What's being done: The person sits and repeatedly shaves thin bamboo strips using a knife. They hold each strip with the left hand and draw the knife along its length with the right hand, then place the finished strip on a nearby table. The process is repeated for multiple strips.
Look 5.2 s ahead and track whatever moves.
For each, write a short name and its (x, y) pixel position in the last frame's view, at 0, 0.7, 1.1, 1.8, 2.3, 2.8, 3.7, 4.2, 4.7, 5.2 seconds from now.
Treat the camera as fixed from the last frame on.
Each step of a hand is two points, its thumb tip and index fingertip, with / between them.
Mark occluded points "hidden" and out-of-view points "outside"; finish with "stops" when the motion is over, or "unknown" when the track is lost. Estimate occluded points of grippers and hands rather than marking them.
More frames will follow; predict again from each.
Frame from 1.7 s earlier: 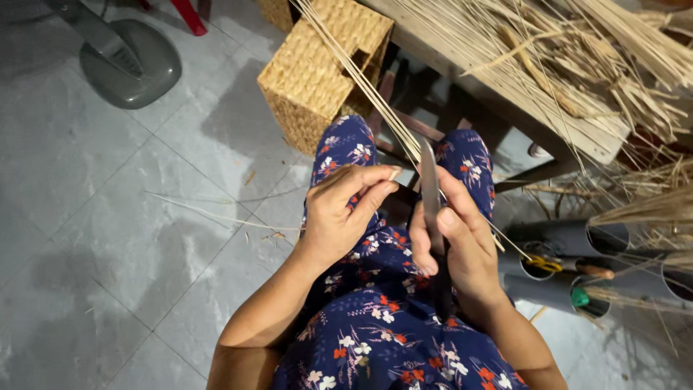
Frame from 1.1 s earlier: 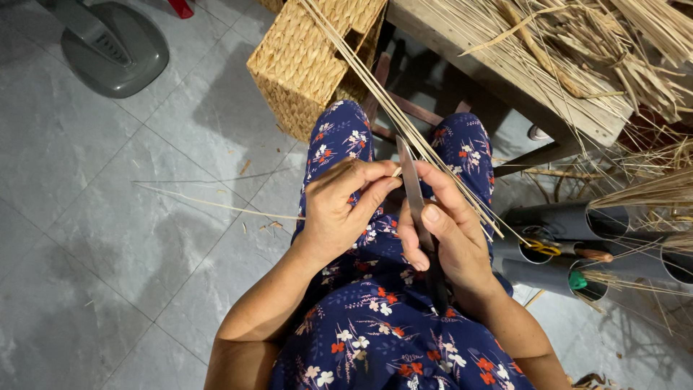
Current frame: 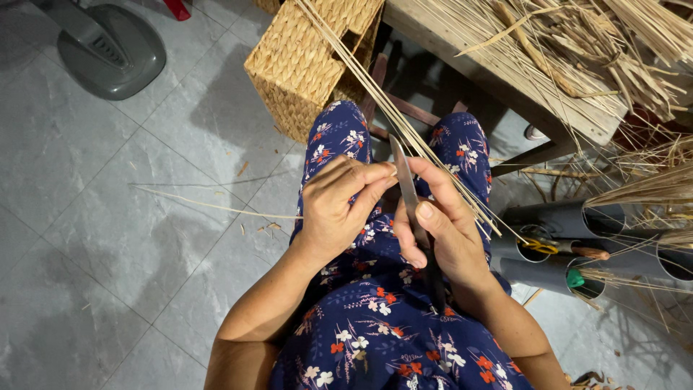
knife with black handle: (417, 222) (421, 219) (415, 214) (402, 200) (414, 197) (422, 196) (416, 208) stops
thin bamboo strip: (276, 216) (279, 210) (273, 213) (260, 207) (279, 200) (368, 167) (389, 168) stops
left hand: (391, 177)/(389, 166) (389, 182)/(389, 166) (381, 174)/(383, 165) (376, 169)/(382, 162) (380, 172)/(384, 165) (376, 170)/(381, 161) (382, 177)/(386, 162) (376, 178)/(381, 168) (373, 178)/(376, 168) (372, 174)/(376, 163)
right hand: (424, 205)/(406, 158) (430, 203)/(413, 157) (423, 198)/(401, 155) (414, 191)/(391, 153) (427, 190)/(406, 150) (433, 179)/(406, 154) (425, 185)/(403, 160) stops

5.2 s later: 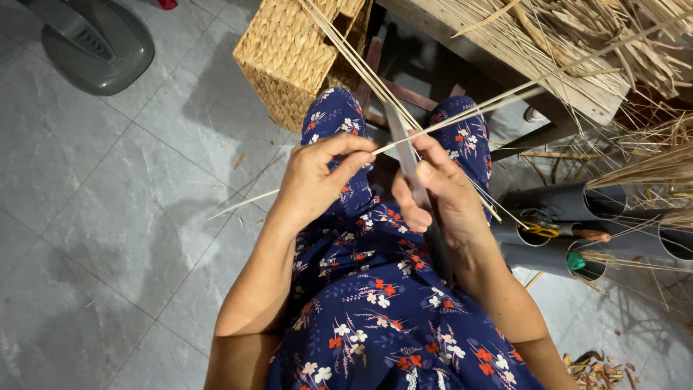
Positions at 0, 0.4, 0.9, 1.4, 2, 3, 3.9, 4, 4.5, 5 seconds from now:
thin bamboo strip: (384, 147) (384, 148) (386, 151) (417, 121) (402, 130) (395, 145) (403, 148) (406, 145) (411, 142) (411, 139)
left hand: (367, 156)/(371, 145) (372, 160)/(371, 148) (369, 152)/(363, 126) (413, 128)/(401, 126) (392, 117)/(389, 87) (374, 161)/(373, 153) (377, 169)/(379, 159) (380, 163)/(379, 156) (378, 160)/(377, 153) (382, 161)/(383, 155)
right hand: (423, 165)/(403, 140) (418, 162)/(397, 142) (413, 163)/(394, 145) (411, 163)/(389, 144) (410, 158)/(391, 142) (422, 156)/(403, 140) (430, 161)/(411, 145) (431, 160)/(414, 144) (423, 160)/(406, 148) (421, 162)/(403, 149)

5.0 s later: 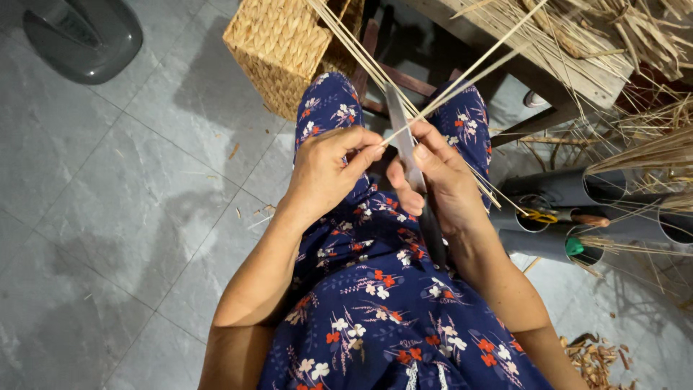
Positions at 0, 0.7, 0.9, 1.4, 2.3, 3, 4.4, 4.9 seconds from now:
knife with black handle: (415, 178) (405, 181) (422, 174) (419, 174) (423, 173) (403, 181) (399, 182) (397, 183)
thin bamboo strip: (409, 124) (409, 120) (420, 116) stops
left hand: (379, 147)/(380, 141) (379, 154)/(381, 144) (375, 156)/(376, 150) (377, 156)/(380, 151) (380, 156)/(387, 152) (379, 158)/(384, 152) (376, 159)/(379, 156) (373, 161)/(376, 156)
right hand: (420, 147)/(401, 134) (410, 148)/(389, 138) (429, 139)/(408, 129) (427, 141)/(409, 133) (430, 140)/(413, 134) (408, 148)/(390, 146) (402, 151)/(387, 148) (398, 154)/(382, 149)

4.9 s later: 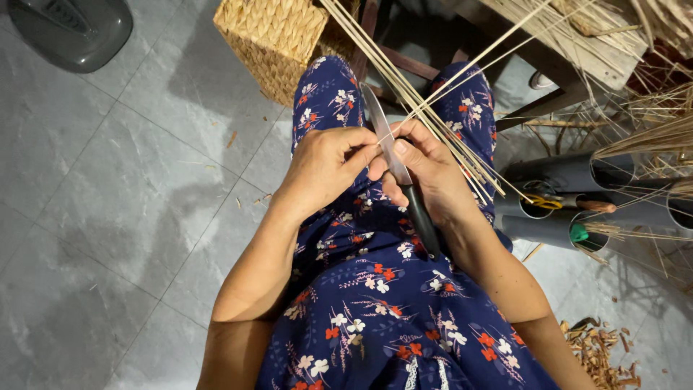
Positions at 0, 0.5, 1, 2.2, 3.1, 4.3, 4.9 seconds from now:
knife with black handle: (398, 171) (400, 171) (399, 172) (390, 180) (414, 165) stops
thin bamboo strip: (427, 101) (430, 104) (433, 103) (413, 80) (432, 97) (431, 101) (444, 109)
left hand: (373, 148)/(376, 143) (371, 149)/(374, 144) (366, 138)/(365, 121) (392, 104)/(386, 105) (385, 140)/(392, 135) (387, 148)/(395, 138) (385, 151)/(392, 140)
right hand: (399, 141)/(382, 136) (405, 138)/(387, 133) (400, 140)/(383, 134) (379, 143)/(368, 139) (418, 129)/(400, 132) (419, 147)/(399, 144) (424, 142)/(409, 143)

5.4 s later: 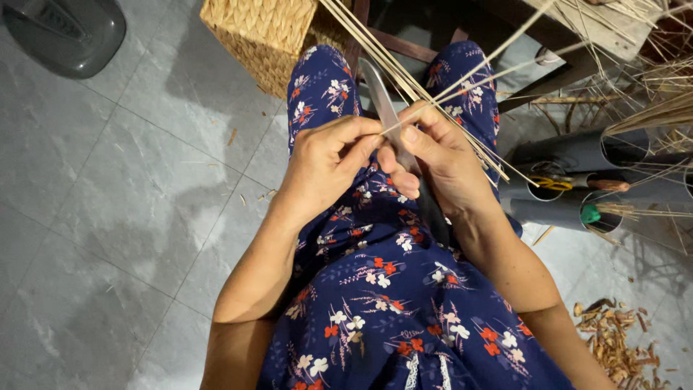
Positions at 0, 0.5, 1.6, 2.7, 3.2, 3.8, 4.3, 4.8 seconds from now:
knife with black handle: (406, 155) (409, 150) (397, 156) (393, 187) (388, 185) (390, 161) (376, 140) (373, 164)
thin bamboo strip: (446, 94) (458, 97) (461, 89) (471, 102) (402, 45) (360, 38) (329, 23) (325, 3)
left hand: (375, 136)/(379, 128) (373, 139)/(377, 133) (375, 135)/(377, 134) (394, 142)/(397, 117) (367, 121)/(369, 120) (364, 101)/(367, 100) (334, 95)/(343, 100) (260, 119)/(267, 133)
right hand: (413, 126)/(400, 127) (416, 124)/(403, 126) (399, 126)/(390, 125) (365, 145)/(361, 160) (355, 147)/(346, 143) (371, 130)/(372, 136) (369, 133)/(375, 119) (375, 160)/(354, 119)

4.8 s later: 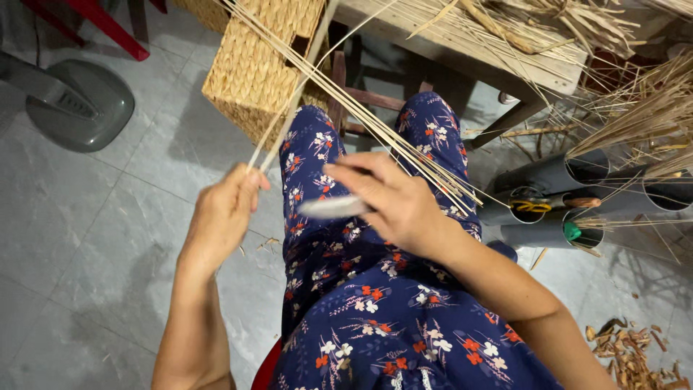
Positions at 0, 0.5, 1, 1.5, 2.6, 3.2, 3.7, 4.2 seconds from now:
knife with black handle: (352, 206) (348, 144) (515, 74) outside outside (422, 24) (413, 126) (450, 127)
thin bamboo strip: (303, 81) (322, 154) (346, 130) outside hidden hidden hidden hidden
thin bamboo strip: hidden hidden hidden hidden hidden hidden (325, 75) (355, 54)
left hand: (254, 177)/(261, 188) (132, 255)/(156, 253) (88, 226)/(102, 228) unknown
right hand: (355, 203)/(331, 170) (354, 152)/(339, 134) (501, 89)/(498, 77) outside outside (446, 52)/(439, 45) (408, 135)/(414, 132) (436, 132)/(437, 128)

